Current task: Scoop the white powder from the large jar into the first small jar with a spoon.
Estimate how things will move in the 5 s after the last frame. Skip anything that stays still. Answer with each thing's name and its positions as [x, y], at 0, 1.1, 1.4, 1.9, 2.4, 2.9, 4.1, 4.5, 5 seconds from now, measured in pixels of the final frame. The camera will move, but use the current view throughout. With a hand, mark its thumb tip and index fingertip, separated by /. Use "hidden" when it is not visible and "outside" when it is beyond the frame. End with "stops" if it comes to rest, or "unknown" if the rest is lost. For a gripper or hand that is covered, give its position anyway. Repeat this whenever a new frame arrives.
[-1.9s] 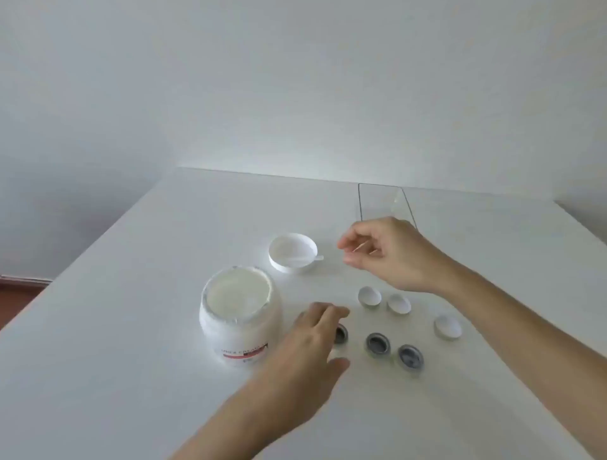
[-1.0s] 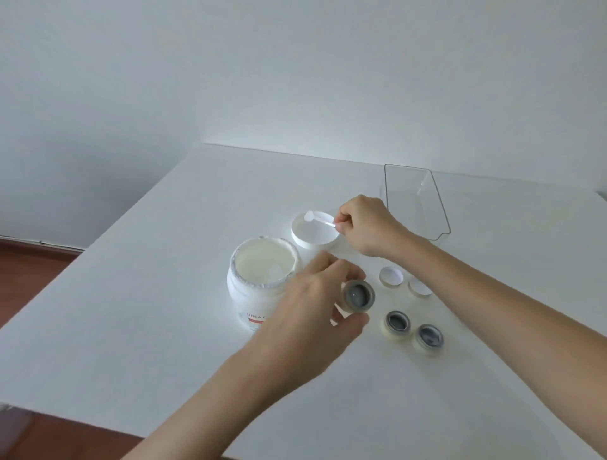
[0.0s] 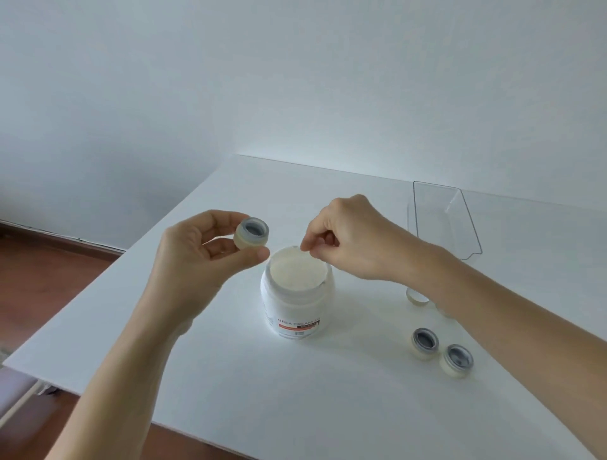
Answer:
small translucent plastic spoon: hidden [318, 214] [308, 220] [308, 218] [323, 222] hidden [307, 219] [297, 231] [324, 218]
small cream jar with silver rim: [251, 234] [272, 241] [284, 238] [280, 235] [265, 235] [259, 236] [280, 242] [275, 236] [269, 241]
left hand: [271, 255]/[256, 226] [282, 264]/[269, 235] [297, 261]/[281, 232] [299, 252]/[277, 234] [279, 253]/[264, 229] [271, 256]/[259, 227] [294, 263]/[276, 237] [290, 254]/[273, 230] [287, 257]/[270, 234]
right hand: [316, 243]/[300, 249] [348, 206]/[342, 206] [329, 202]/[323, 207] [336, 204]/[323, 204] [346, 211]/[344, 208] [311, 246]/[304, 251] [331, 194]/[325, 201] [339, 229]/[320, 223] [357, 211]/[348, 211]

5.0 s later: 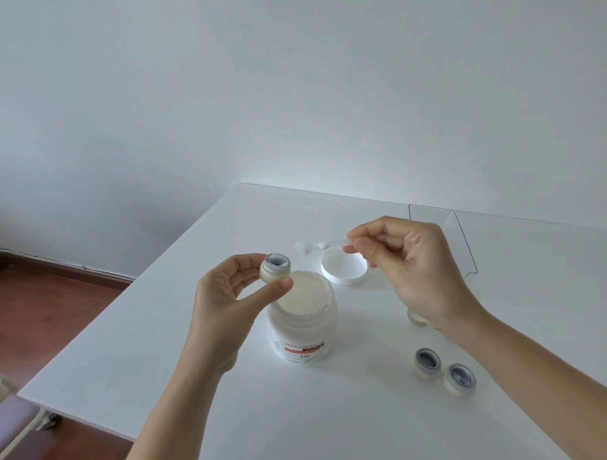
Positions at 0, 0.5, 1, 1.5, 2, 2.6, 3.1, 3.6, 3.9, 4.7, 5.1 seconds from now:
small translucent plastic spoon: [325, 246] [350, 252] [384, 247] hidden hidden [389, 249] [372, 247] [373, 252] [385, 240] [383, 261] [383, 269]
small cream jar with silver rim: [275, 268] [290, 271] [333, 265] [328, 260] [323, 268] [334, 272] [347, 265] [342, 261] [325, 260] [318, 260] [321, 263]
left hand: [292, 283]/[276, 261] [306, 287]/[292, 265] [352, 280]/[332, 260] [340, 274]/[329, 256] [338, 284]/[322, 262] [351, 287]/[333, 265] [363, 278]/[345, 260] [360, 270]/[343, 255] [347, 274]/[328, 256] [321, 271]/[317, 253] [333, 280]/[326, 257]
right hand: [355, 239]/[347, 239] [377, 258]/[369, 256] [415, 253]/[409, 253] [368, 270]/[377, 275] [374, 271]/[398, 284] [409, 237]/[417, 254] [392, 223]/[401, 242] [405, 236]/[402, 239] [419, 229]/[421, 240] [370, 270]/[393, 287] [399, 247]/[402, 269]

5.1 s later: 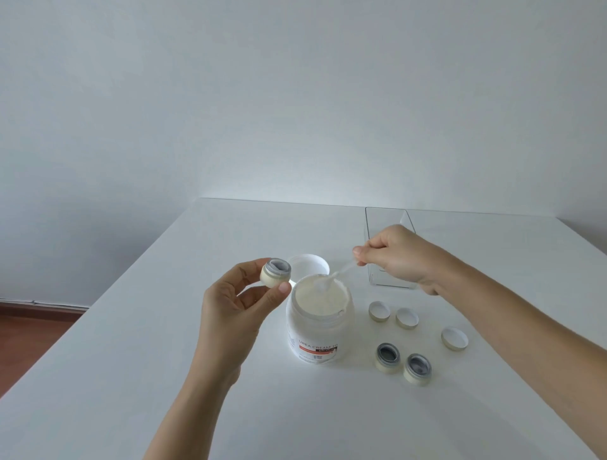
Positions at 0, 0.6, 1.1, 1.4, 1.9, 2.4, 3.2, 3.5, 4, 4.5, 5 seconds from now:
small translucent plastic spoon: [339, 272] [328, 243] [319, 254] [324, 249] [332, 267] [337, 280] [331, 237] [325, 241] [328, 247] [341, 261] [344, 262]
small cream jar with silver rim: [275, 272] [302, 268] [295, 263] [288, 262] [280, 266] [277, 265] [306, 266] [303, 262] [300, 261] [287, 268] [279, 273]
left hand: [287, 288]/[281, 266] [312, 279]/[305, 266] [302, 269]/[301, 261] [295, 269]/[293, 258] [286, 278]/[278, 260] [276, 276]/[279, 259] [314, 274]/[310, 266] [307, 269]/[310, 265] [301, 265]/[308, 262] [299, 282]/[291, 262] [277, 280]/[283, 264]
right hand: [351, 249]/[356, 270] [350, 218]/[350, 240] [344, 234]/[346, 243] [362, 228]/[360, 238] [322, 275]/[333, 281] [343, 265]/[363, 283] [355, 213]/[355, 234] [350, 218]/[352, 229] [360, 233]/[360, 237] [363, 245]/[366, 255] [327, 274]/[342, 287]

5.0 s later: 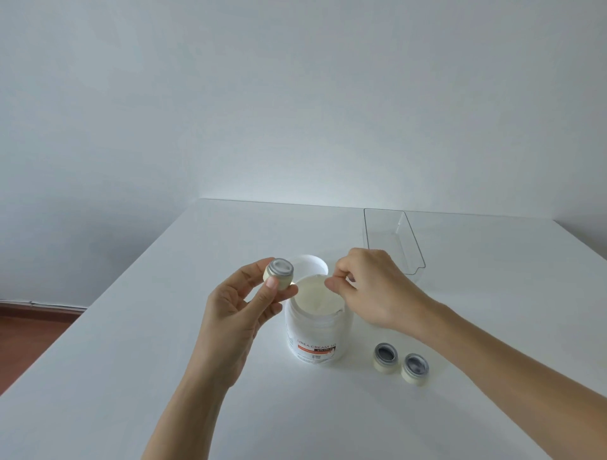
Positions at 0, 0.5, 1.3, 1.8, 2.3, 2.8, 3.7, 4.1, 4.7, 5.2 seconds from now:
small translucent plastic spoon: [342, 262] [345, 263] [328, 243] [330, 253] [336, 245] [347, 285] [349, 295] [361, 290] [370, 261] [339, 249]
small cream jar with silver rim: [278, 273] [282, 274] [302, 263] [298, 263] [297, 273] [284, 276] [283, 277] [286, 276] [289, 276] [298, 270]
left hand: [276, 280]/[281, 264] [291, 284]/[289, 268] [305, 272]/[315, 266] [299, 269]/[310, 264] [309, 286]/[299, 262] [294, 288]/[287, 268] [294, 291]/[289, 272] [295, 292]/[288, 271] [297, 291]/[291, 268] [297, 274]/[298, 249]
right hand: [325, 274]/[340, 287] [363, 246]/[367, 262] [359, 224]/[358, 231] [363, 239]/[364, 242] [363, 231]/[358, 249] [371, 258]/[392, 281] [367, 293]/[364, 298] [393, 282]/[385, 288] [400, 241]/[403, 256] [372, 238]/[362, 250]

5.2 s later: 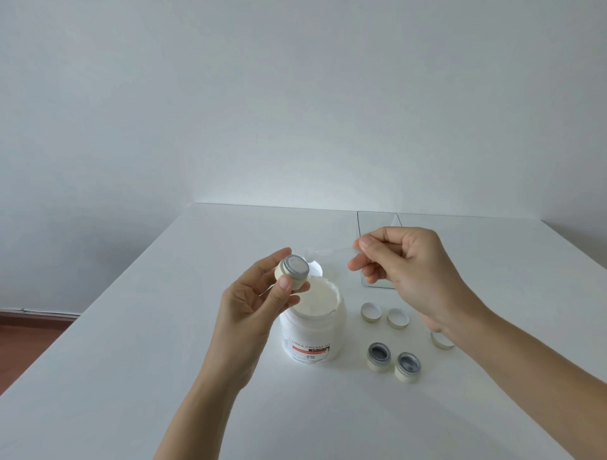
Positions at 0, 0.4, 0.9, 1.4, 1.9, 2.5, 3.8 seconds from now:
small translucent plastic spoon: [332, 250] [328, 254] [326, 260] [330, 253] [322, 265] [327, 253] [394, 263]
small cream jar with silver rim: [292, 271] [294, 273] [296, 274] [289, 269] [287, 271] [289, 272] [392, 395]
left hand: [291, 275]/[291, 251] [285, 271]/[297, 265] [277, 264]/[309, 270] [288, 282]/[284, 264] [302, 289]/[279, 264] [286, 276]/[294, 256] [403, 413]/[389, 361]
right hand: [363, 239]/[354, 251] [359, 242]/[351, 254] [356, 236]/[349, 252] [363, 237]/[354, 247] [356, 245]/[345, 258] [358, 231]/[349, 246] [424, 262]/[413, 267]

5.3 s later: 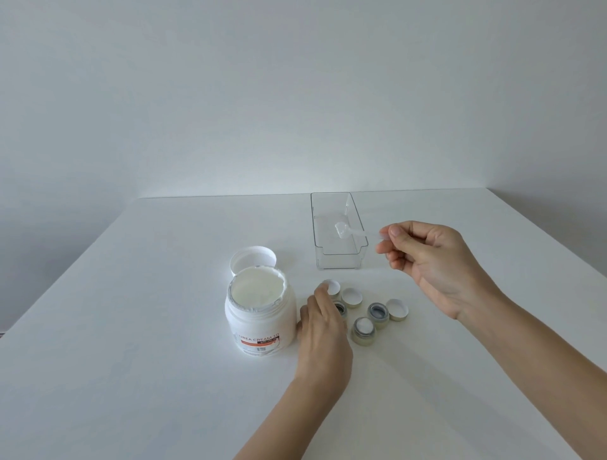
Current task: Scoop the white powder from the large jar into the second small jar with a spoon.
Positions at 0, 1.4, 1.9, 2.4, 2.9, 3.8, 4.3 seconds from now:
small translucent plastic spoon: [359, 233] hidden hidden [276, 246] [260, 236] [264, 266] hidden
small cream jar with silver rim: [340, 312] [198, 268] [197, 271] [210, 272] [231, 266] [209, 266] [204, 267]
left hand: [332, 320]/[325, 278] [218, 277]/[207, 259] [220, 284]/[199, 266] [229, 289]/[208, 270] [249, 284]/[228, 263] [225, 277]/[210, 261] [216, 280]/[209, 259]
right hand: [389, 230]/[377, 235] [259, 258]/[270, 268] [275, 258]/[300, 268] [291, 222]/[296, 244] [277, 202]/[286, 227] [274, 249]/[272, 256] [264, 263]/[274, 278]

